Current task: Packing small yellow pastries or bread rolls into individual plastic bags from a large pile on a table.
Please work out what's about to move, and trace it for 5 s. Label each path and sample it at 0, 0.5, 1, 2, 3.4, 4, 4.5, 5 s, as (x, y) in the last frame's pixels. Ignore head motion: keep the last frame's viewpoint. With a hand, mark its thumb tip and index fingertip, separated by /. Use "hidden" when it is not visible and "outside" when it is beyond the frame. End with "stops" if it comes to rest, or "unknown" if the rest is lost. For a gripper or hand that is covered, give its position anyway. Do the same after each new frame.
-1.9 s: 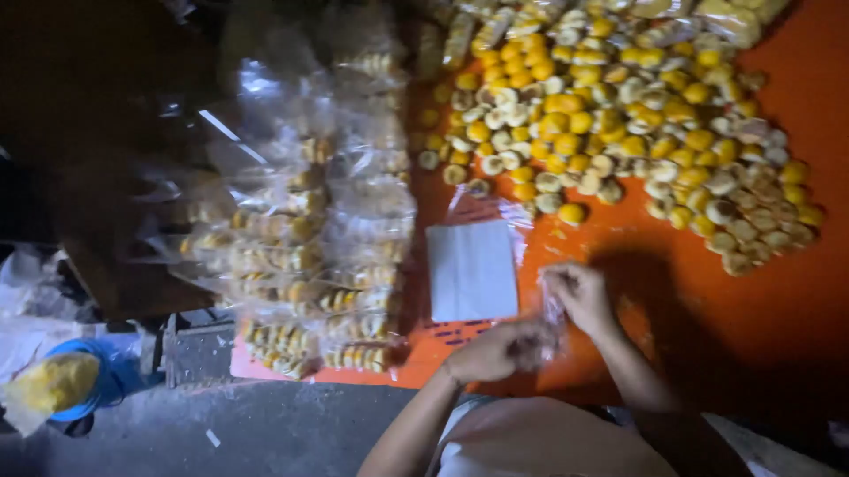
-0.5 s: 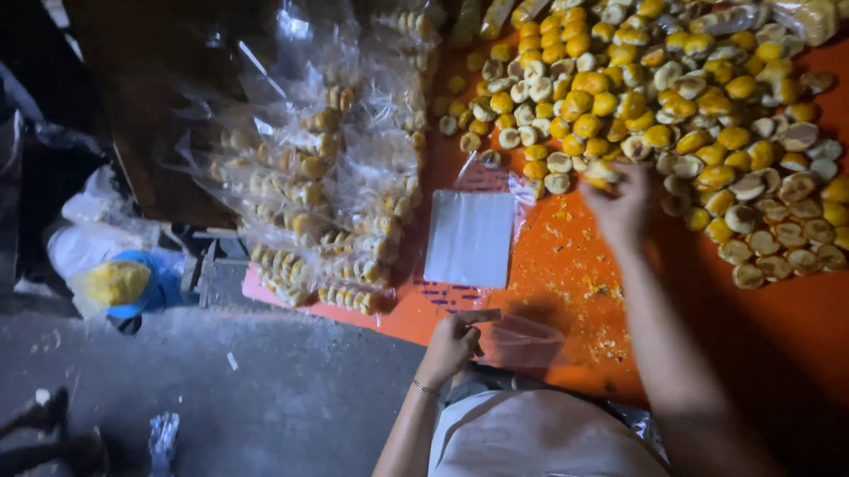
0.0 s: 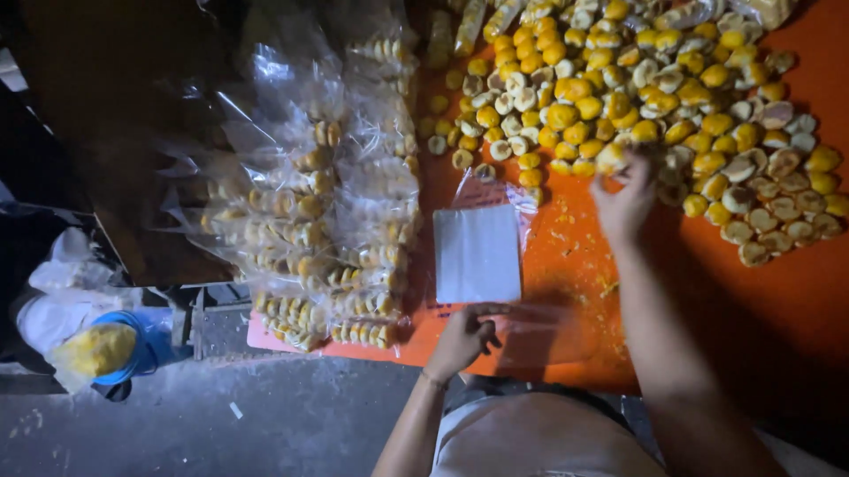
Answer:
clear plastic bag: (541, 334) (528, 326) (580, 307) (594, 306) (516, 279) (489, 269) (422, 79) (380, 58)
handful of yellow pastries: (612, 160) (635, 162) (684, 182) (625, 176) (503, 291) (483, 284) (415, 84) (378, 59)
small round pastry: hidden hidden hidden hidden (604, 216) (439, 249) hidden hidden
heap of yellow pastries: (550, 113) (550, 113) (550, 113) (550, 113) (550, 113) (550, 113) (550, 113) (576, 82)
left hand: (491, 327)/(511, 308) (486, 313)/(510, 300) (546, 293)/(569, 279) (571, 297)/(585, 277) (484, 245)/(489, 249) (461, 244)/(450, 241) (492, 280)/(497, 280) (500, 271)/(492, 275)
right hand: (600, 176)/(629, 150) (617, 171)/(645, 150) (665, 196)/(706, 174) (623, 188)/(636, 163) (590, 224)/(604, 212) (526, 262)/(532, 275) (438, 47)/(438, 37) (447, 68)/(472, 56)

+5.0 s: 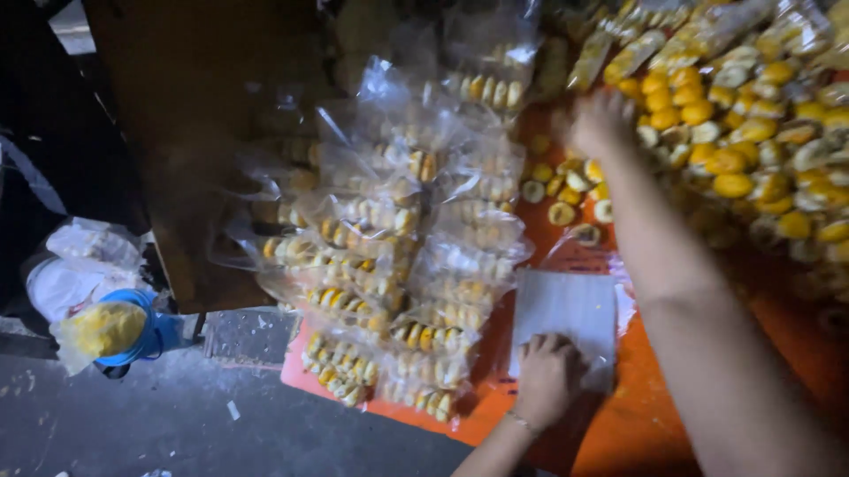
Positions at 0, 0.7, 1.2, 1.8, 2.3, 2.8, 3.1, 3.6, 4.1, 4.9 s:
clear plastic bag: hidden (604, 384) (661, 460) (607, 459) (562, 433) (570, 435) (601, 446) (645, 473) outside (586, 416)
handful of yellow pastries: hidden hidden hidden (645, 269) (661, 262) (644, 228) (613, 221) (647, 214) (626, 213) (610, 261)
heap of yellow pastries: (696, 152) (762, 280) (783, 293) stops
left hand: (589, 362)/(576, 362) (611, 386)/(620, 380) (615, 433)/(616, 424) (557, 454)/(579, 437) (514, 426)/(545, 413) (517, 430)/(548, 430) (542, 442)/(575, 431) (584, 472)/(616, 455) outside/(615, 458) (545, 407)/(565, 393)
right hand: (557, 114)/(584, 104) (661, 329)/(654, 299) (694, 426)/(686, 419) (627, 274)/(647, 259) (646, 274)/(660, 254) (629, 231)/(654, 211) (596, 233)/(613, 205) (631, 226)/(655, 199) (620, 230)/(627, 199) (604, 270)/(606, 262)

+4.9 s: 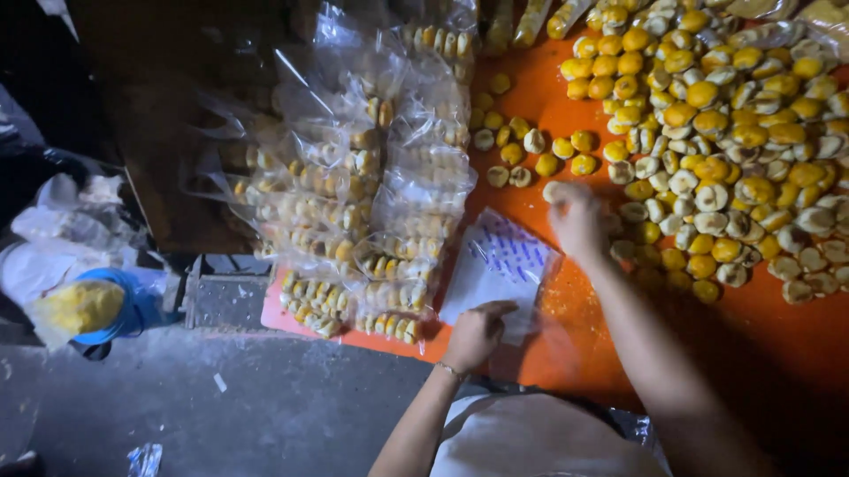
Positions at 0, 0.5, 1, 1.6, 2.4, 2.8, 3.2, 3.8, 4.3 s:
clear plastic bag: (533, 326) (529, 332) (525, 343) (567, 327) (629, 348) (607, 339) (604, 353) (544, 305) (526, 277)
handful of yellow pastries: (554, 193) (550, 166) (585, 140) (528, 169) (611, 356) (586, 356) (596, 372) (524, 323) (518, 296)
small round pastry: hidden hidden hidden hidden (748, 304) (711, 290) hidden hidden hidden
small round pastry: hidden hidden hidden hidden hidden hidden hidden (647, 252) (471, 259)
left hand: (499, 322)/(516, 309) (474, 336)/(504, 318) (475, 348)/(503, 334) (534, 333)/(543, 315) (606, 317)/(625, 311) (607, 322)/(607, 332) (610, 325)/(605, 333) (514, 280)/(519, 282) (492, 255)/(484, 256)
right hand: (550, 203)/(551, 195) (536, 170)/(544, 157) (574, 148)/(587, 125) (534, 194)/(542, 165) (654, 363)/(646, 334) (687, 295)/(701, 281) (634, 345)/(627, 328) (641, 259)/(656, 241) (634, 314)/(675, 281)

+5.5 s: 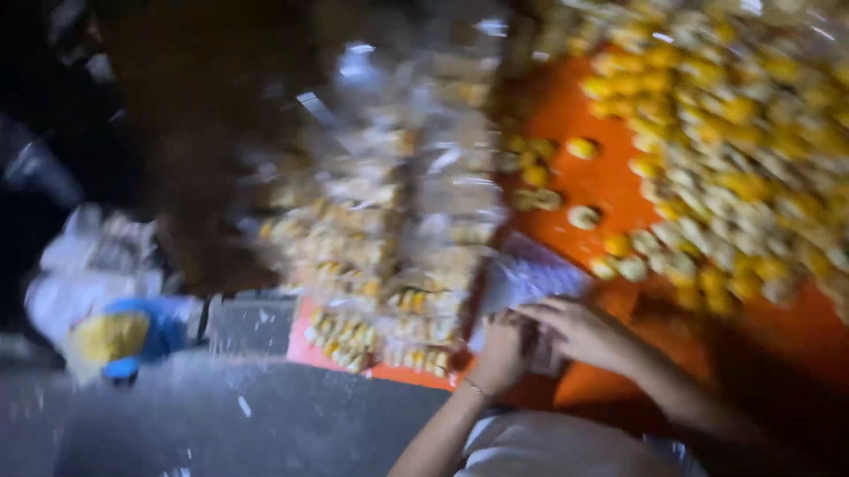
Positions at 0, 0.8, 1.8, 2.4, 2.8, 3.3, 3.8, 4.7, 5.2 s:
clear plastic bag: (537, 342) (690, 377) (682, 407) (655, 386) (632, 356) (690, 374) (672, 359) (548, 277) (439, 103)
handful of yellow pastries: hidden hidden (742, 306) (697, 284) (642, 317) (663, 355) (643, 375) (543, 278) (435, 106)
small round pastry: hidden hidden hidden hidden hidden (768, 324) (733, 303) hidden hidden
left hand: (542, 333)/(539, 316) (615, 370)/(640, 369) (622, 384)/(641, 384) (609, 362)/(620, 350) (626, 337)/(633, 327) (682, 356)/(679, 335) (629, 324)/(633, 340) (526, 296)/(501, 271) (546, 340)/(537, 339)
right hand: (559, 357)/(522, 308) (738, 304)/(755, 289) (727, 317)/(759, 292) (672, 289)/(710, 275) (642, 344)/(653, 296) (662, 410)/(646, 357) (720, 305)/(729, 287) (561, 247)/(591, 239) (472, 86)/(466, 83)

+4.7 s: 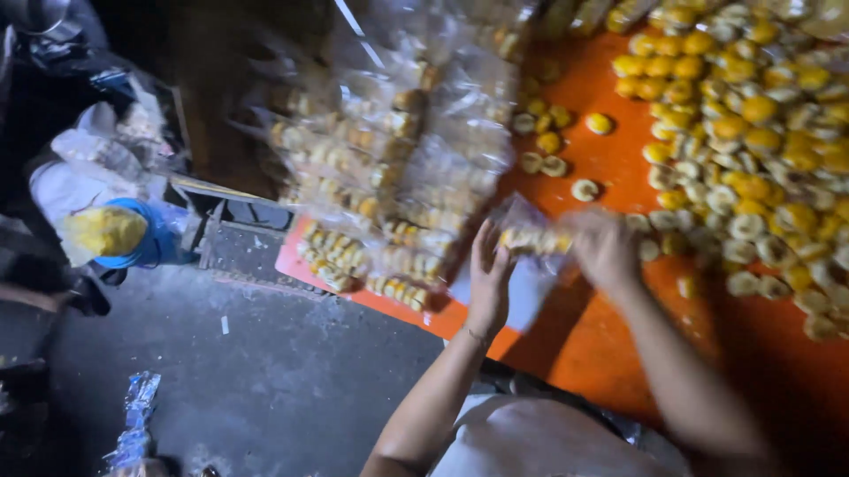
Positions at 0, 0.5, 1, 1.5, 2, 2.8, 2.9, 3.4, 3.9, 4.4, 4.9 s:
clear plastic bag: (539, 241) (472, 50) (480, 61) stops
clear plastic bag: hidden hidden (516, 309) (588, 332) (608, 367) (585, 366) (582, 360) (572, 324) (584, 335) (613, 325) (617, 310)
handful of yellow pastries: (533, 241) (467, 53) (480, 62) stops
handful of yellow pastries: hidden hidden hidden hidden (686, 283) (658, 239) (638, 236) (621, 245) (617, 248) (615, 281) (613, 311)
left hand: (514, 255)/(495, 229) (524, 305)/(515, 305) (521, 291)/(516, 285) (569, 304)/(572, 303) (573, 352)/(598, 335) (551, 352)/(576, 336) (548, 346)/(569, 331) (560, 313)/(572, 302) (569, 312)/(572, 311) (623, 312)/(638, 293) (645, 279)/(652, 279)
right hand: (557, 216)/(588, 216) (506, 39)/(502, 35) (520, 296)/(513, 261) (656, 312)/(659, 307) (694, 290)/(708, 279) (652, 248)/(673, 233) (637, 247)/(652, 233) (618, 253)/(645, 229) (607, 261)/(631, 234) (615, 336)/(611, 314) (644, 345)/(620, 309)

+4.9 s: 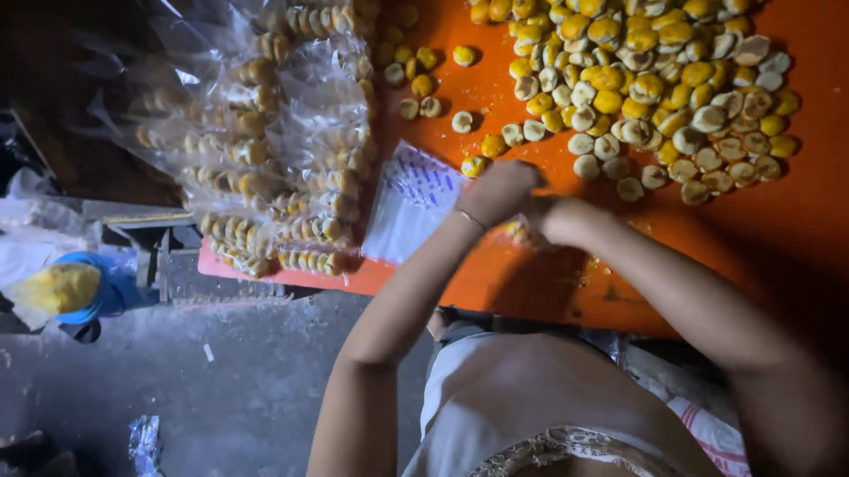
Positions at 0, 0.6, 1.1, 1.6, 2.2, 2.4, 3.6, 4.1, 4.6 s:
clear plastic bag: (523, 231) (519, 256) (472, 250) (481, 225) (348, 37) (329, 36) (327, 46) stops
clear plastic bag: hidden hidden hidden hidden hidden hidden (470, 260) (485, 268) (461, 253)
handful of yellow pastries: (520, 233) (509, 264) (451, 267) (476, 245) (346, 44) (327, 43) stops
handful of yellow pastries: hidden hidden hidden hidden hidden hidden (527, 142) (490, 146) (454, 111)
left hand: (530, 192)/(538, 191) (465, 237)/(467, 204) (422, 236)/(431, 240) (443, 198)/(443, 204) (422, 240)/(417, 236) (433, 250)/(425, 251) (426, 272)/(435, 258) (432, 269)/(450, 256) (422, 254)/(437, 236)
right hand: (546, 254)/(519, 228) (533, 303)/(489, 241) (523, 146)/(521, 137) (485, 192)/(484, 189) outside/(350, 11) (320, 2)/outside (519, 166)/(507, 159) (488, 160)/(483, 141) (453, 127)/(449, 100)

